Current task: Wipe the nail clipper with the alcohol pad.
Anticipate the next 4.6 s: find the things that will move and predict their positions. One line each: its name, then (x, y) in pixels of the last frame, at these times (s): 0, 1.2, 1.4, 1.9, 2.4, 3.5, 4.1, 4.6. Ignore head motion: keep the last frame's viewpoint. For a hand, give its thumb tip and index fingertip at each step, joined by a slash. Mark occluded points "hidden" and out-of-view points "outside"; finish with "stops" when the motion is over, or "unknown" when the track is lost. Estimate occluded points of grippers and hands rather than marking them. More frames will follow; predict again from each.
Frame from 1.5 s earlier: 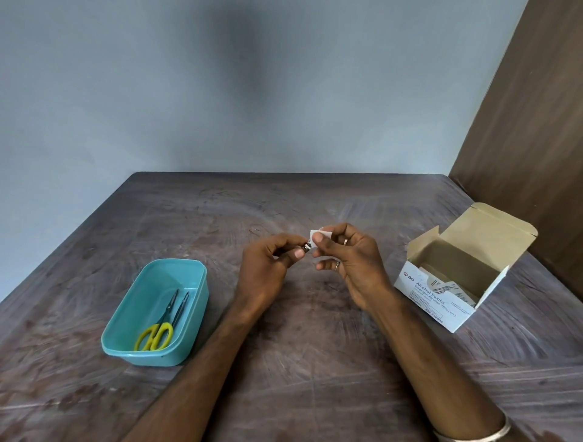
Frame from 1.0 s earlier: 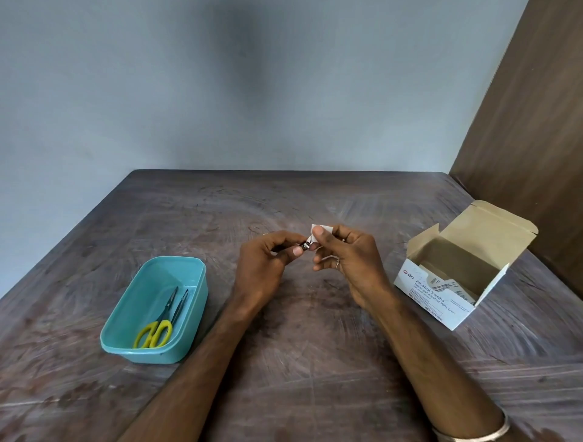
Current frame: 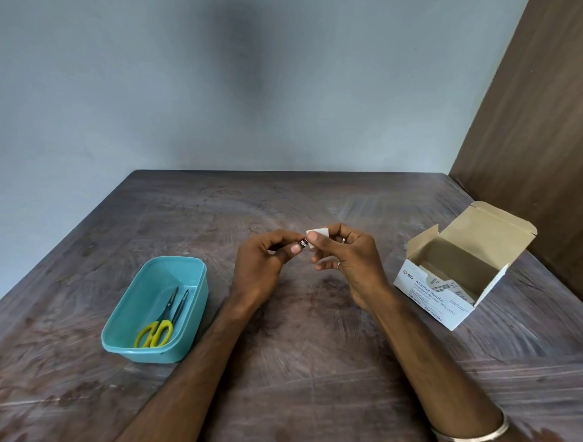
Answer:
white alcohol pad: (317, 235) (320, 235) (324, 232) (323, 229) (318, 235) (323, 229) (312, 244) (313, 248)
left hand: (297, 245)/(305, 236) (308, 253)/(306, 239) (306, 249)/(304, 235) (306, 244)/(314, 238) (302, 241)/(311, 236) (301, 245)/(305, 237) (297, 246)/(302, 239) (297, 237)/(302, 233)
right hand: (310, 235)/(314, 235) (316, 232)/(312, 238) (319, 230)/(311, 233) (319, 225)/(316, 228) (312, 234)/(317, 232) (321, 230)/(314, 223) (306, 249)/(308, 247) (305, 251)/(304, 245)

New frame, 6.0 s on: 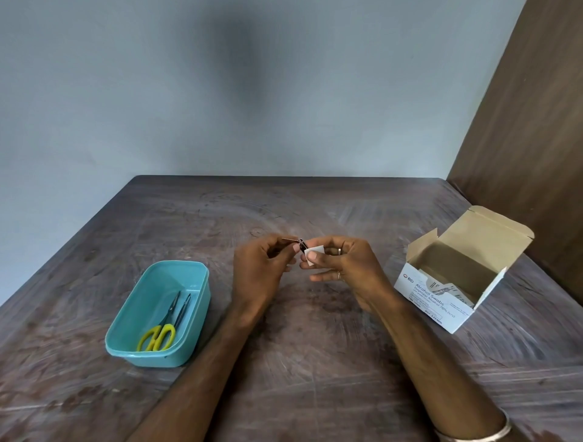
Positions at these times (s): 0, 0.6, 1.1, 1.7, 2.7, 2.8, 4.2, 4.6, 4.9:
left hand: (295, 245)/(296, 237) (294, 248)/(298, 240) (294, 248)/(298, 240) (296, 245)/(299, 237) (307, 250)/(308, 238) (306, 251)/(308, 238) (296, 248)/(286, 219) (298, 243)/(296, 226) (295, 245)/(295, 226)
right hand: (308, 256)/(306, 248) (306, 256)/(304, 252) (305, 255)/(304, 251) (308, 246)/(308, 247) (311, 244)/(313, 248) (310, 246)/(315, 250) (312, 249)/(323, 248) (310, 244)/(321, 245) (311, 240)/(315, 241)

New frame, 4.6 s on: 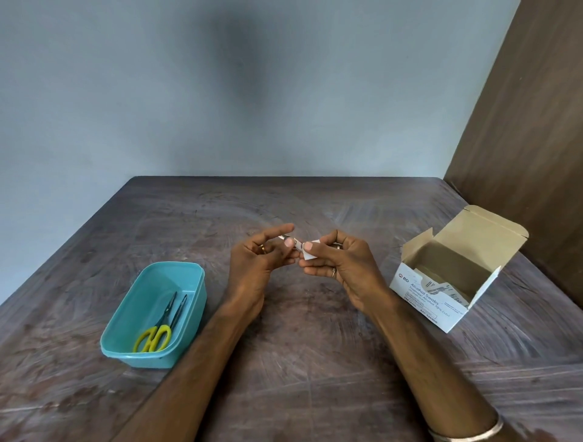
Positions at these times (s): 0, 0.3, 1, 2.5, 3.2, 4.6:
metal nail clipper: (294, 242) (294, 242) (293, 244) (296, 241) (312, 252) (311, 267)
white alcohol pad: (310, 250) (310, 246) (307, 249) (320, 238) (324, 229) (309, 250)
left hand: (293, 244)/(292, 227) (291, 246)/(290, 227) (287, 248)/(295, 234) (286, 242)/(290, 234) (305, 261)/(317, 261) (309, 269)/(316, 274)
right hand: (306, 245)/(316, 245) (307, 241)/(311, 242) (303, 243)/(304, 244) (315, 240)/(316, 233) (322, 232)/(324, 226) (300, 251)/(307, 248)

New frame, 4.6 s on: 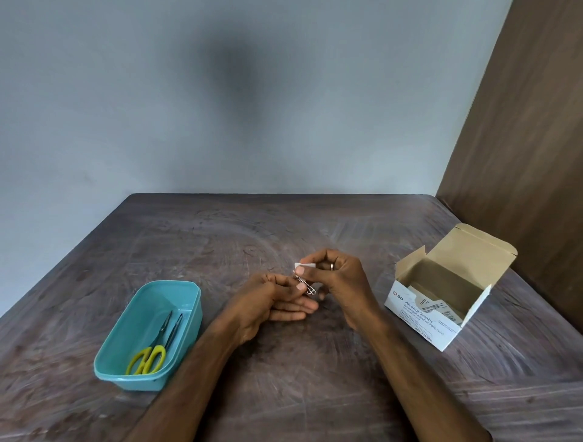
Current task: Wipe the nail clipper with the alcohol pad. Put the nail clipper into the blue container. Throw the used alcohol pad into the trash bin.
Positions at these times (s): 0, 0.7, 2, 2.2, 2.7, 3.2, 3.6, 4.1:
metal nail clipper: (306, 285) (282, 274) (172, 340) (172, 340) (172, 340) hidden hidden hidden
white alcohol pad: (304, 268) (308, 258) (303, 267) (305, 261) (376, 269) outside outside outside
left hand: (305, 287)/(311, 292) (282, 271)/(289, 282) (169, 323)/(162, 329) (177, 318)/(163, 322) (323, 258)/(286, 287) outside outside outside
right hand: (296, 269)/(302, 267) (303, 259)/(307, 258) (304, 264)/(303, 258) (307, 259)/(306, 254) (374, 263)/(383, 259) outside outside outside

